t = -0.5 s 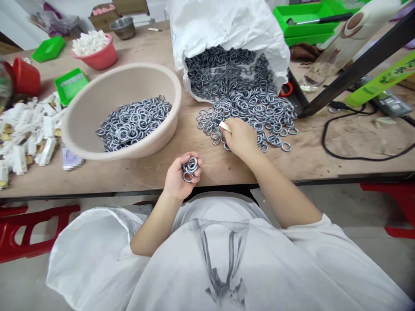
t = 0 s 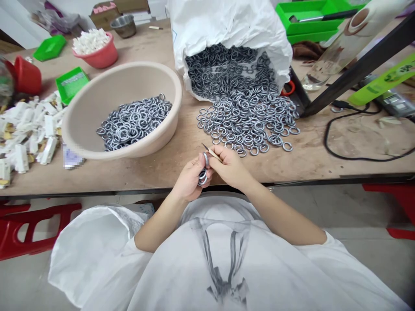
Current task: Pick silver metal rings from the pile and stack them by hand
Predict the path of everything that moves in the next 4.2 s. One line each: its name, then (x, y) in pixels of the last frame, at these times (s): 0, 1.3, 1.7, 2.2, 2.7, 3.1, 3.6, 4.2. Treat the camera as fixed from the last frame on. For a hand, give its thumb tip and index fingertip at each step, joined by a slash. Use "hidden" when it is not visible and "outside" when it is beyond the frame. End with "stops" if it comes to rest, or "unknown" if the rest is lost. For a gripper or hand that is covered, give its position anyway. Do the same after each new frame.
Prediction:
small craft knife with pale handle: (212, 153) (215, 145) (222, 128) (213, 150) (217, 155) (211, 159) (208, 167) (209, 164)
handful of silver metal rings: (204, 171) (202, 180) (191, 171) (201, 171) (200, 173) (197, 174) stops
left hand: (206, 152)/(208, 167) (209, 162)/(205, 177) (197, 155)/(199, 155) (203, 149)/(207, 161) (202, 151)/(205, 166) (195, 147)/(200, 170) (199, 150)/(200, 171) (201, 150)/(202, 174)
right hand: (205, 156)/(207, 160) (213, 147)/(224, 160) (222, 129)/(222, 131) (205, 153)/(205, 156) (203, 159)/(200, 157) (203, 161)/(209, 167) (199, 171)/(213, 176) (203, 161)/(210, 172)

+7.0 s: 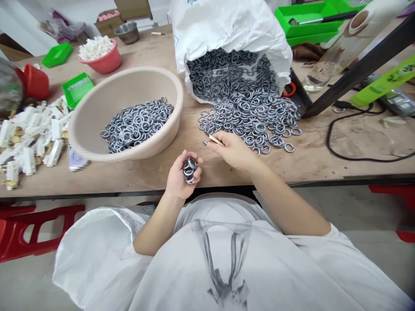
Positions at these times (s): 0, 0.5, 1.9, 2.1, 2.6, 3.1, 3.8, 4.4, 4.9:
small craft knife with pale handle: (213, 139) (216, 156) (198, 126) (203, 125) (213, 158) (219, 155) (212, 173) (219, 150) (257, 130)
handful of silver metal rings: (189, 170) (204, 172) (189, 172) (187, 173) (198, 175) (202, 179) (200, 180) (205, 187) hidden
left hand: (191, 150)/(196, 157) (203, 155)/(206, 167) (191, 156)/(194, 158) (192, 159)/(192, 160) (200, 156)/(200, 164) (208, 163)/(205, 172) (205, 162)/(203, 173) (210, 170)/(206, 181) (152, 109)/(147, 124)
right hand: (206, 144)/(210, 149) (205, 156)/(207, 159) (203, 127)/(203, 127) (200, 131)/(203, 135) (202, 166)/(200, 152) (206, 158)/(209, 160) (206, 175)/(222, 182) (218, 154)/(234, 167) (246, 129)/(251, 133)

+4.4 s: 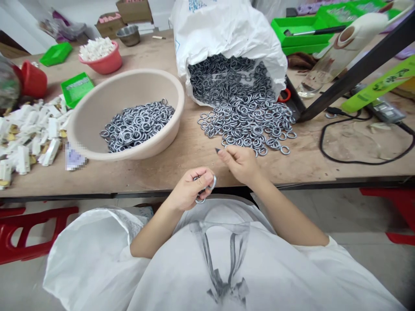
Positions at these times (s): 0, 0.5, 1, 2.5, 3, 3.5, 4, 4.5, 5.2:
small craft knife with pale handle: (219, 151) (256, 133) (248, 132) (224, 150) (228, 152) (228, 150) (221, 165) (219, 150) (219, 160)
handful of silver metal rings: hidden hidden hidden (212, 157) (211, 157) (213, 163) (212, 164) (212, 173) (204, 160)
left hand: (211, 170)/(206, 181) (154, 110)/(149, 124) (184, 127)/(181, 122) (214, 156)/(210, 153) (215, 155)/(215, 154) (220, 161)/(219, 164) (219, 162)/(216, 164) (220, 169)/(217, 173) (214, 162)/(213, 156)
right hand: (218, 155)/(233, 168) (245, 132)/(250, 136) (240, 133)/(244, 130) (216, 157)/(214, 164) (212, 164)/(218, 160) (218, 153)/(218, 158) (213, 169)/(219, 176) (217, 153)/(227, 166) (210, 161)/(208, 152)

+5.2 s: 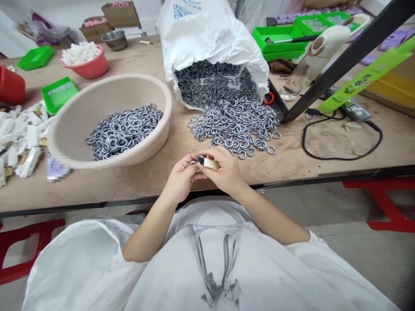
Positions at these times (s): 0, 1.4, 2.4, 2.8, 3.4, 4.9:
small craft knife with pale handle: (208, 162) (216, 155) (212, 146) (210, 145) (212, 161) hidden
handful of silver metal rings: (194, 163) (207, 170) (204, 172) (191, 168) (199, 165) (201, 175)
left hand: (203, 165)/(202, 159) (209, 160)/(206, 172) (207, 163)/(201, 178) (196, 161)/(198, 157) (202, 158)/(202, 164) (203, 160)/(199, 176)
right hand: (200, 164)/(197, 155) (202, 160)/(204, 157) (210, 151)/(217, 163) (213, 147)/(213, 147) (200, 166)/(200, 163) (208, 150)/(217, 163)

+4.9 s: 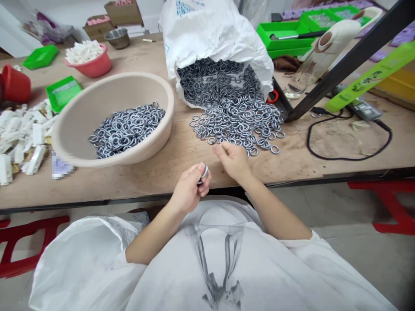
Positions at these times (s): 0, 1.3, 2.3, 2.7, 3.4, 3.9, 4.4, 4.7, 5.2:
small craft knife with pale handle: hidden (208, 165) (217, 161) (221, 147) (221, 155) (211, 153) (207, 168) (208, 157) (219, 145)
handful of silver metal rings: (204, 175) (197, 168) (206, 177) (200, 171) (203, 162) (201, 171) (199, 171) (202, 175) (193, 169)
left hand: (205, 159)/(201, 176) (200, 153)/(197, 169) (211, 164)/(207, 177) (205, 163)/(207, 163) (201, 155)/(204, 161) (205, 158)/(203, 174) (202, 156)/(201, 171) (206, 163)/(202, 178) (198, 160)/(200, 158)
right hand: (210, 149)/(219, 162) (199, 165)/(209, 170) (207, 159)/(210, 164) (223, 149)/(223, 150) (210, 153)/(209, 159) (206, 158)/(206, 160) (201, 172)/(210, 177) (208, 159)/(215, 169) (218, 148)/(220, 150)

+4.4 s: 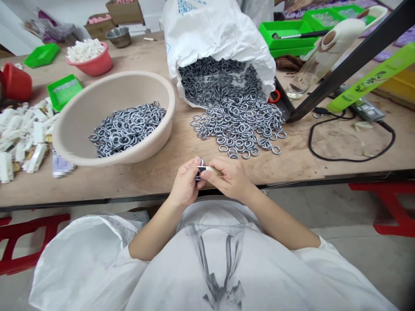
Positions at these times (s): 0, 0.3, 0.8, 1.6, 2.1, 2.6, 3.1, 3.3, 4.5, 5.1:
small craft knife with pale handle: (207, 168) (208, 157) (220, 145) (212, 157) (208, 171) (207, 168) (221, 140) (224, 139) (210, 165) (207, 172)
handful of silver metal rings: (199, 171) (203, 175) (193, 169) (203, 177) (199, 172) (198, 173) (195, 171) (191, 170) (199, 174) (198, 176)
left hand: (203, 156)/(201, 171) (207, 163)/(203, 178) (198, 160)/(201, 158) (207, 159)/(205, 171) (203, 157)/(202, 171) (205, 161)/(200, 171) (200, 160)/(202, 160) (195, 155)/(197, 161) (202, 158)/(201, 172) (204, 160)/(200, 173)
right hand: (201, 173)/(211, 178) (209, 159)/(216, 169) (219, 148)/(220, 150) (202, 161)/(204, 166) (199, 174)/(213, 178) (199, 172)/(210, 181) (219, 143)/(223, 142) (211, 143)/(219, 148) (206, 167)/(211, 173) (199, 176)/(214, 183)

